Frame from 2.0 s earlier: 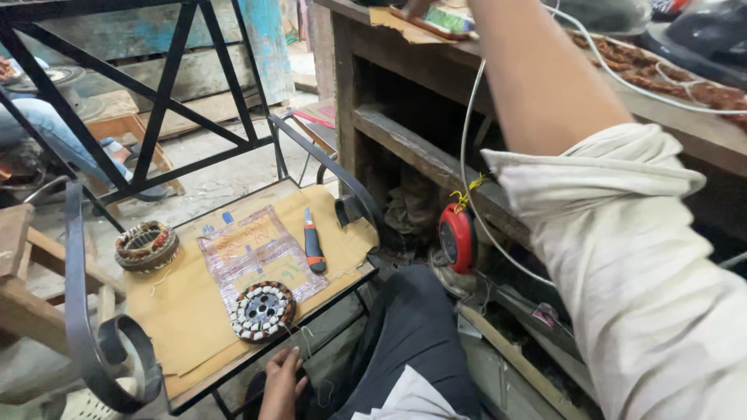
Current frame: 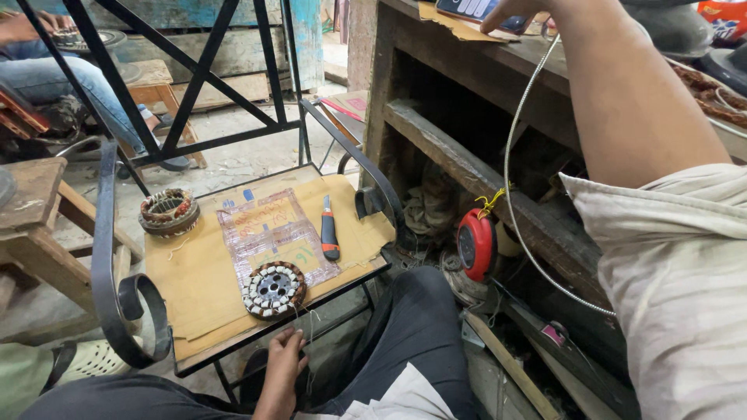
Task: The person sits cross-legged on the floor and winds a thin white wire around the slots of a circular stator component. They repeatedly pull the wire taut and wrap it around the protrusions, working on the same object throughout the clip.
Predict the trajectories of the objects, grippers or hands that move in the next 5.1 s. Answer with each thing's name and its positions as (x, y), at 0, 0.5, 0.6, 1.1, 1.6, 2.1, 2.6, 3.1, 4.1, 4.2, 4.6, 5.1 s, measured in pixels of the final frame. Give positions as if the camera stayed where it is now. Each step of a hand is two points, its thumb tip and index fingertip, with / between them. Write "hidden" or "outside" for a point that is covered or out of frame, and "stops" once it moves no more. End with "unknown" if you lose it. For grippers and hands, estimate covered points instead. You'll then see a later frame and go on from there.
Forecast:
thin white wire: (306, 329) (303, 330) (304, 328) (302, 324) (301, 313) (294, 313) (331, 346) (319, 326) (323, 340) (330, 324) (317, 359) (302, 333)
left hand: (298, 331)/(292, 331) (297, 334)/(290, 332) (297, 336)/(289, 335) (296, 337)/(281, 338) (297, 332)/(288, 328) (294, 329)/(284, 324) (278, 313)/(304, 313) (340, 349)/(335, 352) (296, 313)/(306, 314) (299, 320)/(308, 322) (309, 346)/(310, 348) (296, 339)/(294, 336)

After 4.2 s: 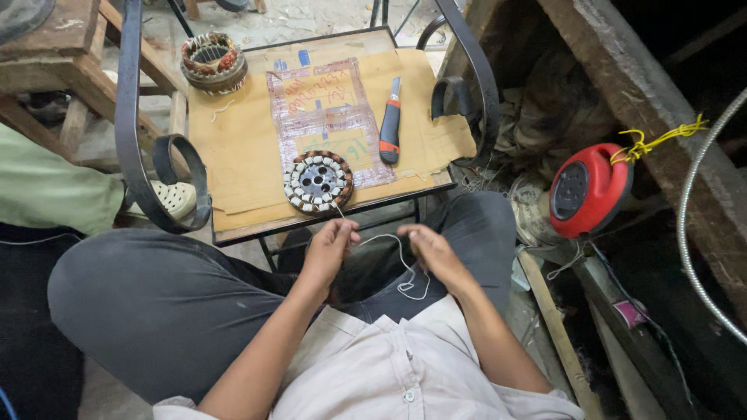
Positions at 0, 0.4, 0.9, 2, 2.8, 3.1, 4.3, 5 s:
thin white wire: (381, 237) (360, 266) (350, 241) (361, 262) (353, 246) (349, 246) (337, 222) (339, 218)
left hand: (348, 225)/(356, 228) (354, 252)/(354, 253) (343, 246)/(341, 242) (339, 220)/(328, 197) (331, 220)/(331, 199) (326, 220)/(318, 202) (339, 228)/(329, 219) (339, 226)/(339, 219)
right hand: (411, 241)/(400, 238) (377, 221)/(374, 192) (360, 234)/(360, 229) (368, 228)/(369, 226) (358, 216)/(361, 217) (358, 215)/(360, 215) (343, 221)/(340, 208) (349, 225)/(340, 212)

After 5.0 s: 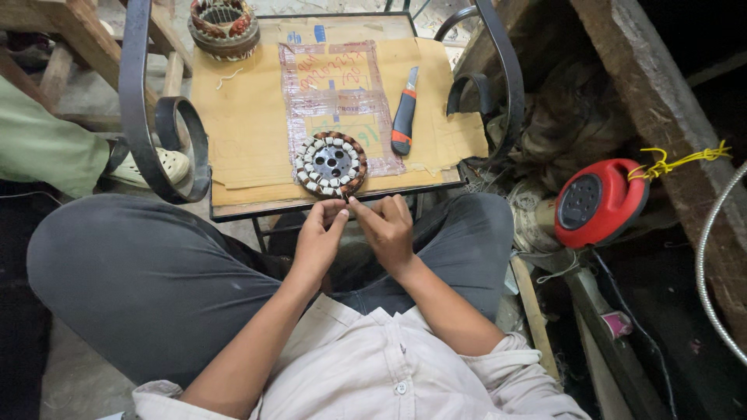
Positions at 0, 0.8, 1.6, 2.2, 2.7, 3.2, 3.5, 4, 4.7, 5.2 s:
thin white wire: (347, 204) (347, 204) (355, 208) (358, 241) (360, 231) (342, 198) (355, 207) (345, 209) (346, 211) (350, 216)
left hand: (345, 212)/(345, 205) (347, 213)/(348, 199) (338, 207)/(349, 202) (332, 201)/(347, 211) (361, 225)/(357, 231) (333, 208)/(335, 204) (354, 244)/(346, 247) (335, 219)/(327, 211) (345, 221)/(335, 212) (354, 230)/(351, 233)
right hand: (357, 212)/(350, 197) (352, 215)/(352, 200) (347, 184)/(345, 173) (456, 272)/(450, 286) (384, 204)/(381, 202) (345, 199)/(356, 200) (362, 205)/(364, 207) (357, 246)/(365, 242) (350, 239)/(350, 235) (365, 224)/(361, 220)

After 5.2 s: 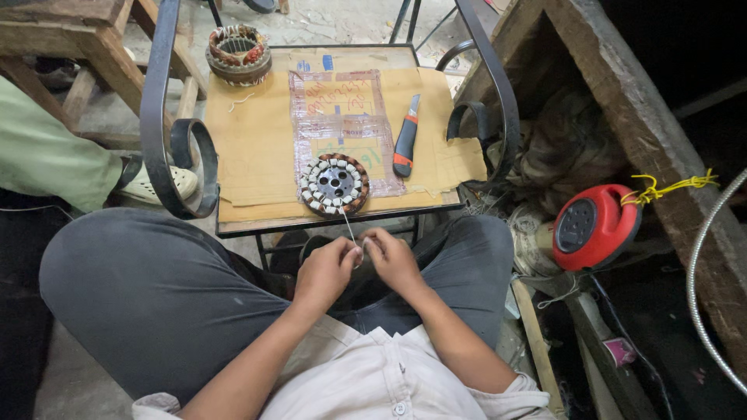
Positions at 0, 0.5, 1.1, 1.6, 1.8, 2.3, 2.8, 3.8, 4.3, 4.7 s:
thin white wire: (353, 238) (366, 250) (364, 252) (361, 257) (361, 257) (359, 243) (359, 255) (350, 225) stops
left hand: (357, 251)/(354, 254) (341, 232)/(336, 227) (339, 229)/(341, 209) (345, 214)/(341, 208) (346, 214)/(336, 209) (346, 221)/(334, 231) (349, 225)/(342, 225) (348, 228)/(346, 229) stops
right hand: (367, 246)/(363, 242) (373, 239)/(367, 243) (370, 252)/(369, 258) (365, 259)/(368, 266) (366, 258)/(366, 263) (378, 242)/(371, 240) (373, 226)/(372, 218) (357, 225)/(364, 226) (352, 224)/(354, 215) (359, 232)/(357, 226)

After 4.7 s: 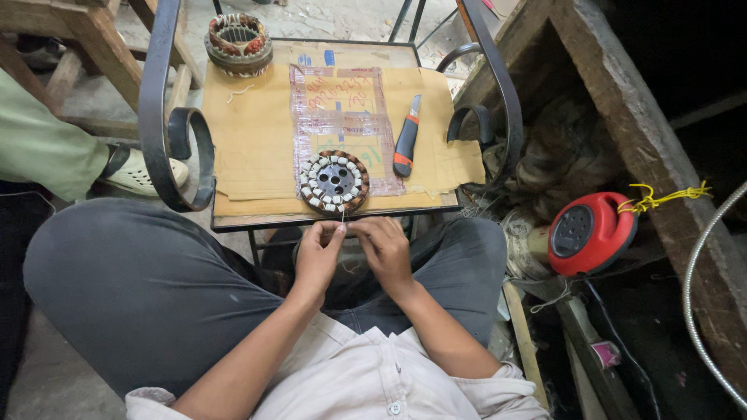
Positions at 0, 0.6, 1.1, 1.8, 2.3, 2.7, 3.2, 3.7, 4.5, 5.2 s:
thin white wire: (344, 223) (345, 229) (344, 226) (349, 236) (350, 234) (351, 237) (348, 233) (341, 222) (344, 229) (393, 271)
right hand: (357, 232)/(356, 226) (358, 229)/(361, 224) (349, 219)/(355, 210) (361, 231)/(363, 212) (358, 222)/(362, 210) (363, 225)/(366, 213) (364, 224)/(367, 215) (349, 220)/(350, 204) (353, 175)/(358, 174) (612, 412)/(589, 407)

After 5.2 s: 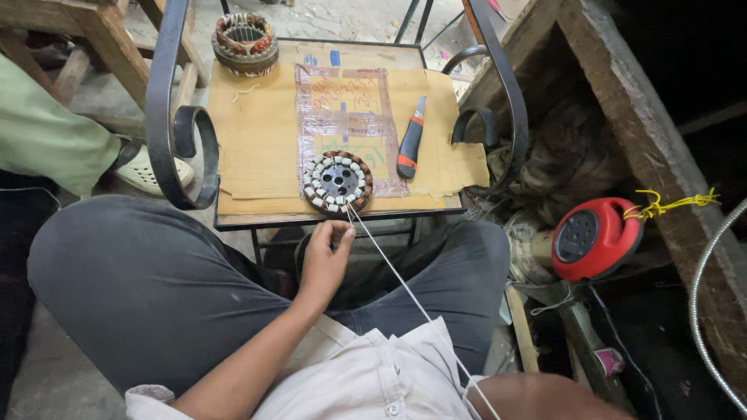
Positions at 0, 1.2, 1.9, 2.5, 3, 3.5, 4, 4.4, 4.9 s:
thin white wire: (394, 273) (350, 227) (354, 229) (357, 263) (362, 259) (362, 256) (360, 263) (360, 265) (358, 269)
left hand: (351, 233)/(349, 233) (350, 233)/(346, 232) (352, 233)/(348, 220) (347, 221)/(359, 221) (346, 209)/(356, 210) (357, 238)/(361, 239) (347, 247)/(351, 248) stops
right hand: (612, 415)/(589, 410) (357, 217)/(364, 218) (363, 240)/(363, 245) (365, 286)/(369, 288) (365, 276)/(368, 279) (390, 240)/(387, 231) (372, 238)/(371, 241) (362, 224)/(364, 229) (359, 220)/(361, 219)

